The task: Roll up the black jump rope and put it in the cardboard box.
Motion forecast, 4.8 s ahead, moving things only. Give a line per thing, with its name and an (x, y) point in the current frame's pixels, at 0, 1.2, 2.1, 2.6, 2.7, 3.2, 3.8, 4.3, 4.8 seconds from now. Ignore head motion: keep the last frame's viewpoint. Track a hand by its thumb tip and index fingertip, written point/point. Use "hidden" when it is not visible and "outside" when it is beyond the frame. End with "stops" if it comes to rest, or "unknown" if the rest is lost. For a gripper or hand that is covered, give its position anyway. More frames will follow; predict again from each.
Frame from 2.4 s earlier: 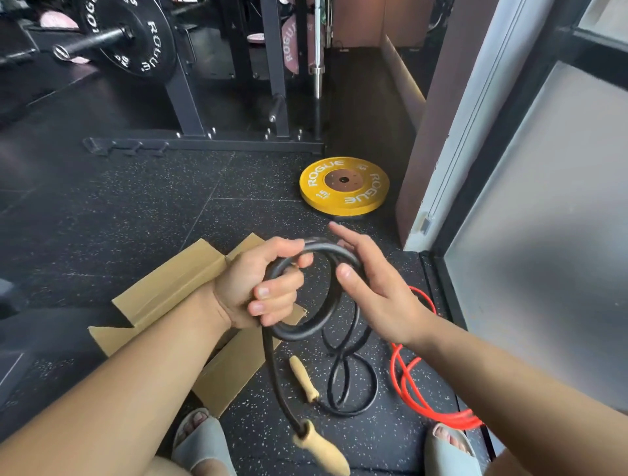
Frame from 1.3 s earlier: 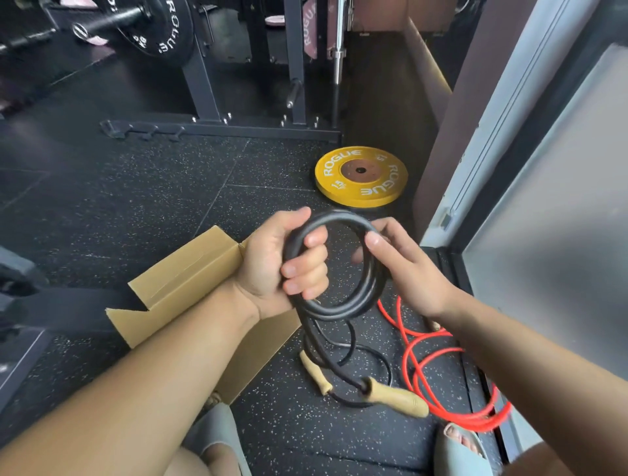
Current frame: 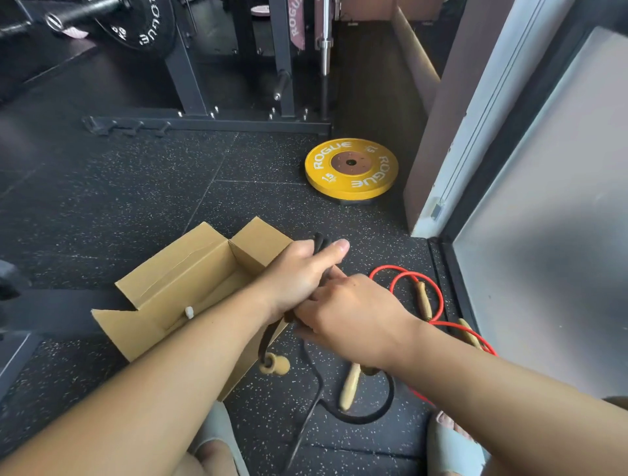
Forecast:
black jump rope with wooden handles: (312, 339) (332, 298) (342, 299) (339, 288) (339, 288) (345, 289) (339, 286) (322, 253) (298, 240)
left hand: (346, 245)/(341, 269) (330, 263)/(303, 283) (310, 206)/(339, 257) (328, 218)/(329, 242) (334, 233)/(343, 246) (342, 259)/(340, 241) (325, 209)/(318, 251) (285, 200)/(286, 210) (299, 195)/(305, 212)
right hand: (312, 329)/(319, 316) (352, 274)/(339, 261) (361, 228)/(344, 211) (345, 239)/(348, 192) (349, 231)/(350, 189) (348, 231)/(359, 205) (334, 229)/(344, 197) (340, 252)/(339, 259) (361, 264)/(343, 230)

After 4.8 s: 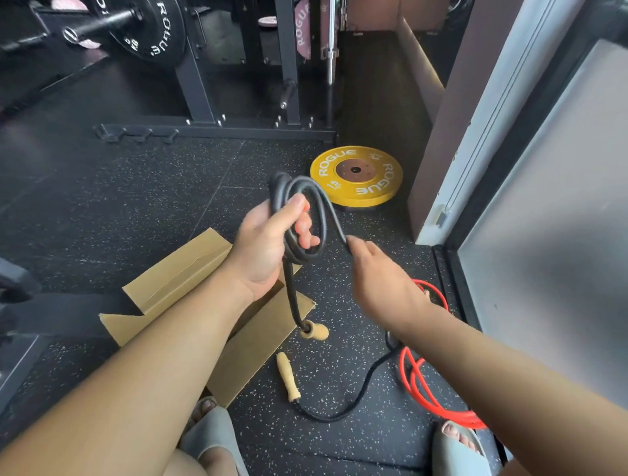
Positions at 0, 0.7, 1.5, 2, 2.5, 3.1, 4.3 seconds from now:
black jump rope with wooden handles: (304, 247) (312, 324) (328, 288) (339, 284) (344, 301) (331, 259) (336, 281)
left hand: (305, 204)/(311, 220) (356, 260)/(349, 290) (327, 242)/(315, 247) (322, 254)/(327, 240) (344, 264)/(350, 245) (308, 232)/(309, 214) (334, 266)/(354, 252)
right hand: (366, 272)/(348, 238) (309, 340)/(333, 308) (335, 251)/(320, 246) (351, 237)/(356, 238) (340, 253)/(347, 248) (340, 252)/(326, 228) (348, 247)/(340, 233)

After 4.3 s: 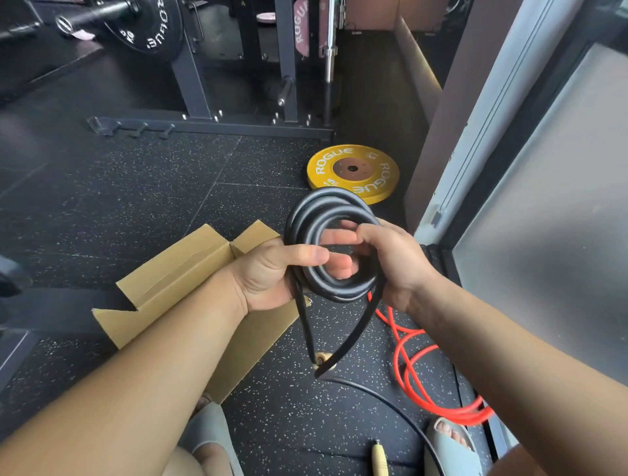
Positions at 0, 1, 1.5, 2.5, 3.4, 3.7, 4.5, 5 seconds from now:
black jump rope with wooden handles: (334, 277) (299, 212) (303, 293) (322, 327) (334, 305) (344, 297) (320, 230) (296, 219)
left hand: (332, 261)/(352, 248) (338, 219)/(327, 253) (351, 268)/(339, 270) (363, 331)/(369, 346) (329, 283)/(347, 282) (339, 289)/(348, 272) (319, 202)/(305, 215) (327, 200)/(317, 222)
right hand: (346, 243)/(338, 230) (337, 285)/(338, 282) (314, 319)/(328, 306) (331, 344)/(341, 275) (334, 257)/(333, 258) (340, 258)/(333, 233) (376, 239)/(365, 218) (349, 283)/(335, 284)

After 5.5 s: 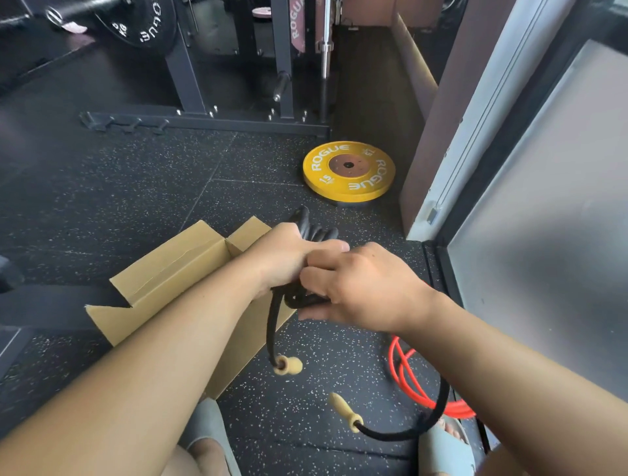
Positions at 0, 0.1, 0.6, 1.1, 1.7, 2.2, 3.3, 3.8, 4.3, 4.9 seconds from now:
black jump rope with wooden handles: (299, 285) (298, 292) (324, 322) (336, 285) (341, 281) (313, 217) (299, 291) (333, 332) (335, 292) (333, 276)
left hand: (351, 244)/(335, 239) (348, 255)/(333, 263) (360, 294)/(342, 319) (329, 273)/(335, 272) (324, 264)/(334, 262) (292, 192)/(291, 207) (351, 264)/(337, 278) (351, 290)/(338, 320) (326, 285)/(334, 286) (319, 285)/(338, 279)
right hand: (303, 314)/(319, 285) (298, 323)/(321, 288) (323, 316)/(315, 252) (342, 263)/(328, 242) (329, 238)/(333, 218) (371, 236)/(362, 227) (298, 329)/(308, 303) (306, 318)/(329, 248) (355, 249)/(342, 230) (345, 269)/(341, 241)

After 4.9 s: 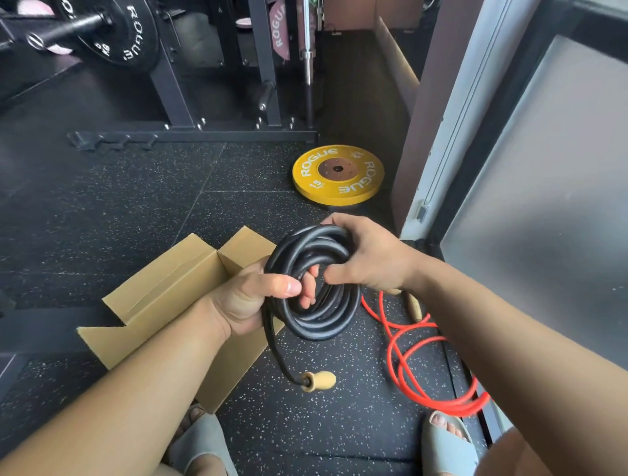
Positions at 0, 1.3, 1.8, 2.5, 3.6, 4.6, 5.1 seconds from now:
black jump rope with wooden handles: (314, 285) (317, 278) (316, 289) (298, 256) (296, 257) (297, 242) (300, 247)
left hand: (300, 295)/(319, 288) (311, 275)/(321, 267) (296, 294)/(316, 284) (284, 261)/(289, 253) (296, 266)/(288, 270) (282, 241)/(284, 244) (285, 254)/(291, 252)
right hand: (326, 277)/(323, 249) (318, 257)/(312, 234) (319, 265)/(303, 228) (337, 236)/(340, 239) (344, 217)/(338, 230) (294, 262)/(310, 236) (299, 264)/(303, 246)

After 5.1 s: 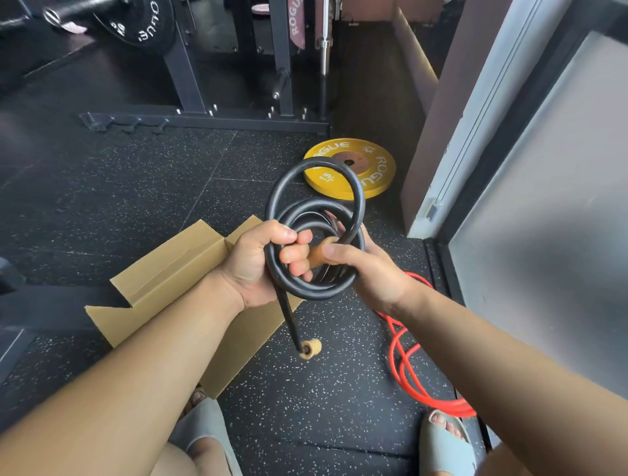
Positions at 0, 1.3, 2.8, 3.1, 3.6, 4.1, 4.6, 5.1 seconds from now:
black jump rope with wooden handles: (314, 238) (328, 240) (333, 239) (340, 231) (334, 241) (326, 238) (312, 254) (330, 236)
left hand: (301, 243)/(306, 242) (320, 242)/(307, 235) (263, 330)/(258, 322) (265, 338)/(260, 319) (251, 226)/(245, 218) (279, 225)/(292, 234) (306, 221)/(327, 245) (318, 245)/(340, 250)
right hand: (312, 254)/(315, 237) (325, 253)/(328, 242) (339, 246)/(347, 239) (349, 236)/(356, 230) (346, 250)/(350, 246) (336, 248)/(338, 243) (321, 259)/(322, 239) (339, 240)/(339, 230)

